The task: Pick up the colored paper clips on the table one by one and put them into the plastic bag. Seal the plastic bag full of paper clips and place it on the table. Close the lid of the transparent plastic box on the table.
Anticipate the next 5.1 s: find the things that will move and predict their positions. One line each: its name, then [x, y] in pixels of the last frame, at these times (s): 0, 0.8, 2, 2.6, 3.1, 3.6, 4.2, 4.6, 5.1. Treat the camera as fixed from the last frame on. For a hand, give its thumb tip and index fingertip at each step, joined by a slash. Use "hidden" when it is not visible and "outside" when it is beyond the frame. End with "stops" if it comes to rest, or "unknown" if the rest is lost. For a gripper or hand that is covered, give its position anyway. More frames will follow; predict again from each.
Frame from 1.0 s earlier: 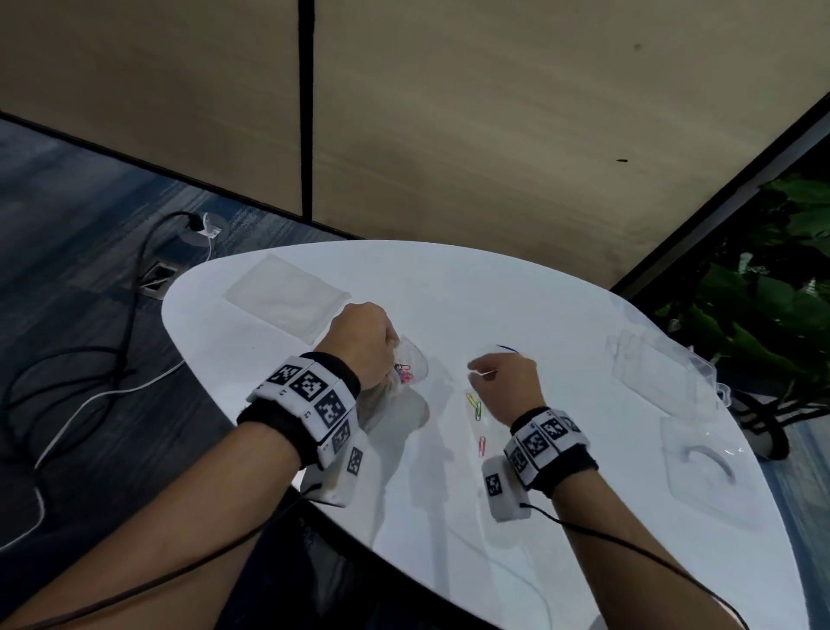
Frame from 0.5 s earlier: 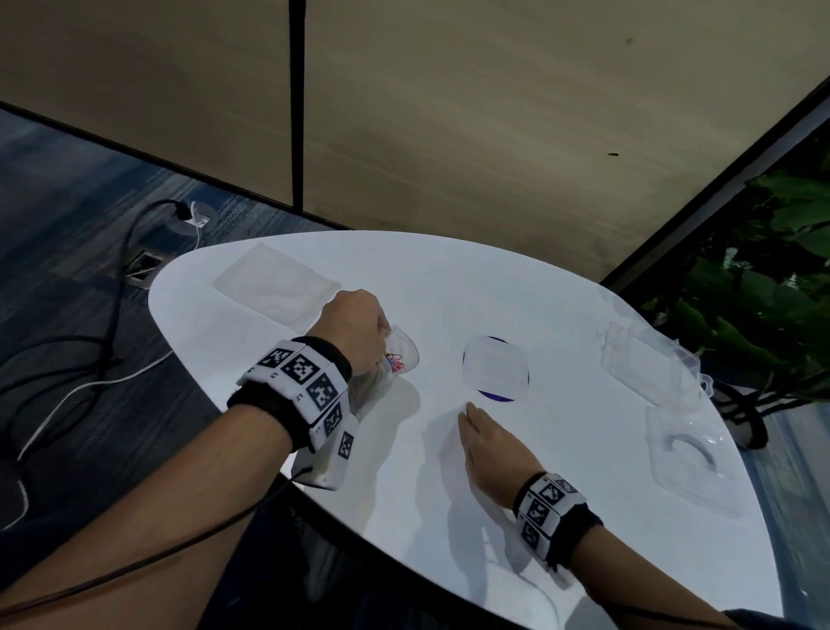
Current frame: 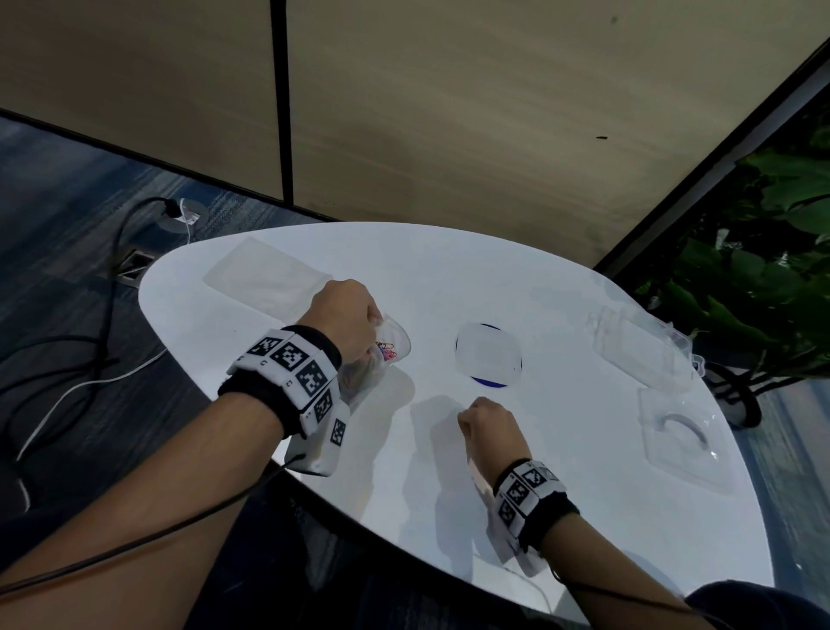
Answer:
clear zip bag of colored paper clips: [379, 356] [382, 362] [393, 391] [435, 412] [422, 385] [418, 377] stops
empty translucent plastic bag: [266, 278] [266, 278] [266, 278] [266, 278] [266, 278] [266, 278] [457, 274] [571, 389] [557, 404]
transparent plastic box: [645, 348] [645, 348] [645, 348] [645, 348] [645, 348] [645, 348] [588, 361] [595, 419] [604, 409]
left hand: [363, 314]/[377, 319] [373, 318]/[388, 322] [413, 332]/[422, 341] [433, 368]/[435, 378] [395, 335]/[397, 343] [315, 317]/[313, 306] [448, 280]/[472, 262] [550, 391]/[581, 393] [561, 390]/[562, 382]
right hand: [488, 452]/[477, 444] [431, 346]/[434, 336] [415, 387]/[413, 358] [439, 362]/[434, 362] [471, 358]/[467, 358] [615, 390]/[621, 374] [583, 400]/[567, 392] [638, 440]/[617, 442] [656, 450]/[721, 441]

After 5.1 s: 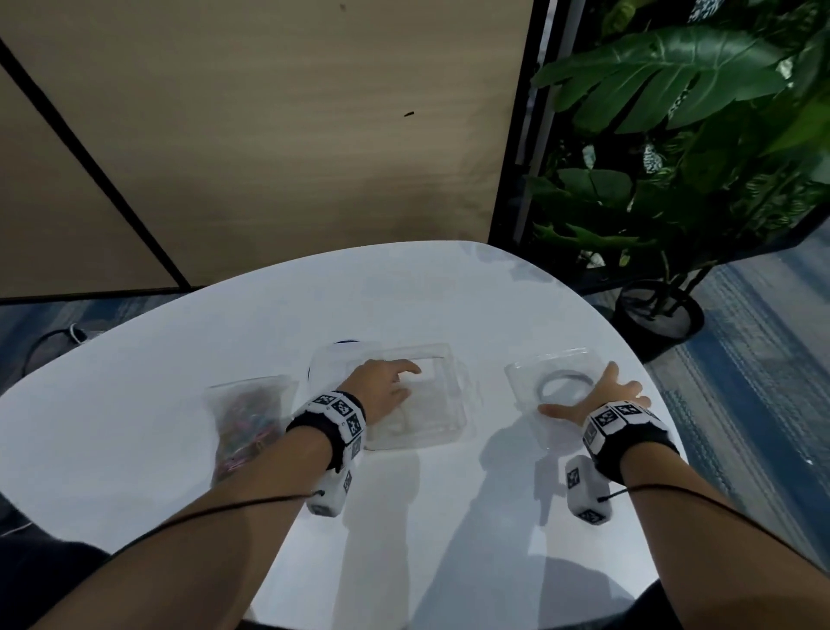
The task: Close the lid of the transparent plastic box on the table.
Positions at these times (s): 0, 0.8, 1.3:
transparent box lid with handle: [564, 388] [401, 387] [418, 384]
left hand: [409, 385]/[417, 374] [359, 388]/[346, 368] [380, 393]/[358, 369]
right hand: [539, 408]/[612, 372] [435, 375]/[445, 364] [468, 368]/[471, 352]

